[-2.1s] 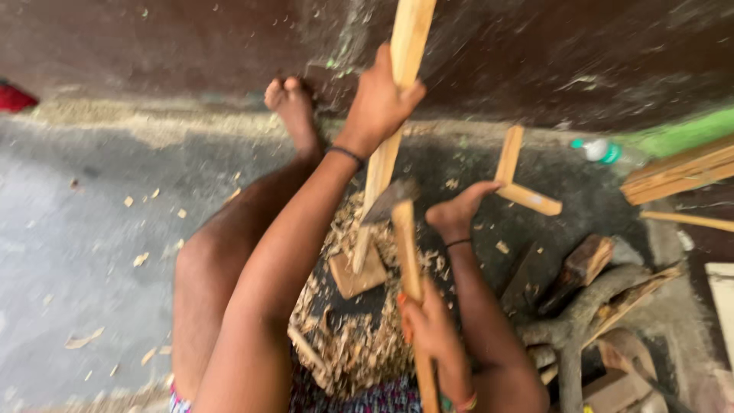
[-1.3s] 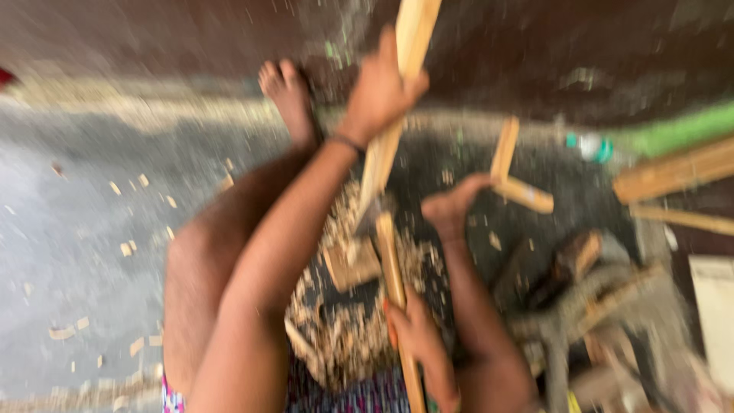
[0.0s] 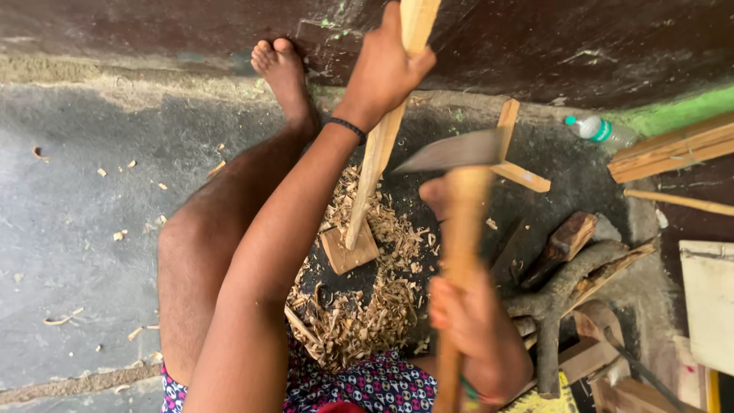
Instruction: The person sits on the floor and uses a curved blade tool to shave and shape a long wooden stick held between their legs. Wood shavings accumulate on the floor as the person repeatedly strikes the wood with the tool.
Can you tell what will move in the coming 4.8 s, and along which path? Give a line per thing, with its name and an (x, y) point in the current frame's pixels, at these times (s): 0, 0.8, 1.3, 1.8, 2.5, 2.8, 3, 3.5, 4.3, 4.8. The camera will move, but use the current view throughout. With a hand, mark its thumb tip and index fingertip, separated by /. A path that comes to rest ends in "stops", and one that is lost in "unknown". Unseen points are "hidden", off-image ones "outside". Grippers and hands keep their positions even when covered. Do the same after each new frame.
wooden-handled adze with curved blade: (461, 241) (494, 247) (491, 223) (397, 272) (402, 258) (488, 231) (548, 245) (411, 249) (431, 249) (401, 272)
right hand: (447, 280)/(450, 257) (455, 273)/(460, 255) (464, 269)/(470, 245) (412, 286)/(412, 270) (407, 270)/(408, 252) (459, 280)/(466, 255) (496, 298)/(506, 269) (422, 249)/(445, 231) (418, 277)/(419, 267) (397, 271)/(399, 254)

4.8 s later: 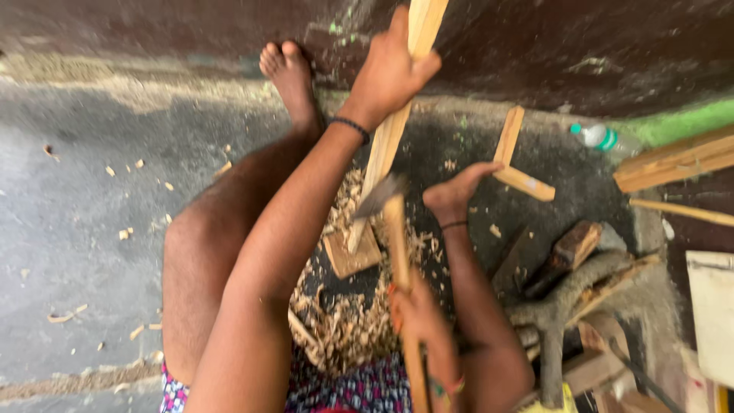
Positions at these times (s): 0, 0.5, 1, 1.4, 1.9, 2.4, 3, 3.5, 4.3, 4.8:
wooden-handled adze with curved blade: (401, 270) (552, 248) (402, 271) (479, 253) (464, 244) (398, 263) (413, 259) (517, 243) (522, 241) (396, 293)
left hand: (435, 56)/(412, 11) (432, 46)/(412, 15) (436, 48)/(418, 16) (432, 45)/outside (435, 46)/(409, 5) (432, 43)/outside (437, 40)/(417, 20) (437, 45)/(417, 19) (435, 43)/(412, 8) (432, 46)/(411, 8)
right hand: (397, 269)/(399, 252) (479, 291)/(483, 270) (393, 288)/(396, 272) (453, 286)/(457, 267) (444, 282)/(449, 265) (394, 275)/(396, 264) (400, 284)/(403, 273) (475, 295)/(481, 272) (475, 288)/(479, 267) (389, 301)/(390, 295)

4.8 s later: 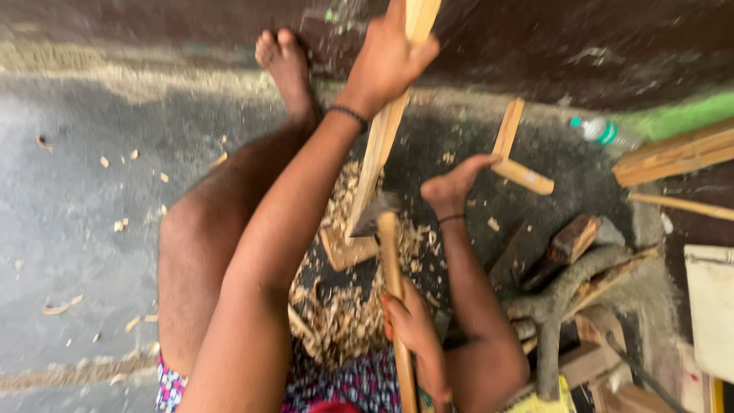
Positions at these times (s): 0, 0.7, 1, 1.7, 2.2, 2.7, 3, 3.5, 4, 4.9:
long tapered wooden stick: (388, 119) (385, 107) (410, 65) (385, 82) (386, 101) (382, 104) (384, 103) (381, 114) (376, 118) (382, 104)
wooden-handled adze with curved blade: (395, 285) (375, 282) (378, 286) (383, 280) (386, 300) (384, 302) (386, 299) (394, 295) (463, 233) (416, 242)
left hand: (432, 34)/outside (432, 43)/(408, 3) (436, 36)/(408, 1) (419, 31)/outside (422, 37)/(411, 17) (430, 29)/(403, 20) (438, 25)/outside (423, 28)/outside (417, 30)/(416, 25) (415, 34)/outside
right hand: (388, 293)/(388, 287) (374, 296)/(372, 277) (411, 238)/(411, 220) (368, 280)/(373, 284) (370, 283)/(373, 286) (371, 236)/(367, 246) (371, 241)/(372, 246) (386, 240)/(386, 232) (454, 172)/(455, 162) (399, 176)/(398, 171)

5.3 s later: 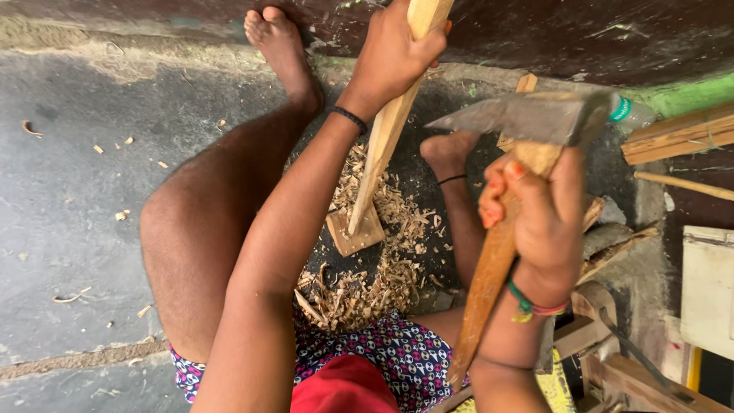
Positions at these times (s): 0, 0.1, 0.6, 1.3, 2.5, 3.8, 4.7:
wooden-handled adze with curved blade: (506, 224) (461, 246) (503, 223) (506, 226) (425, 246) (422, 263) (402, 294)
right hand: (506, 171)/(505, 163) (456, 180)/(457, 165) (504, 164)/(509, 154) (511, 164)/(515, 149) (414, 184)/(418, 159) (421, 181)/(421, 162) (390, 191)/(397, 172)

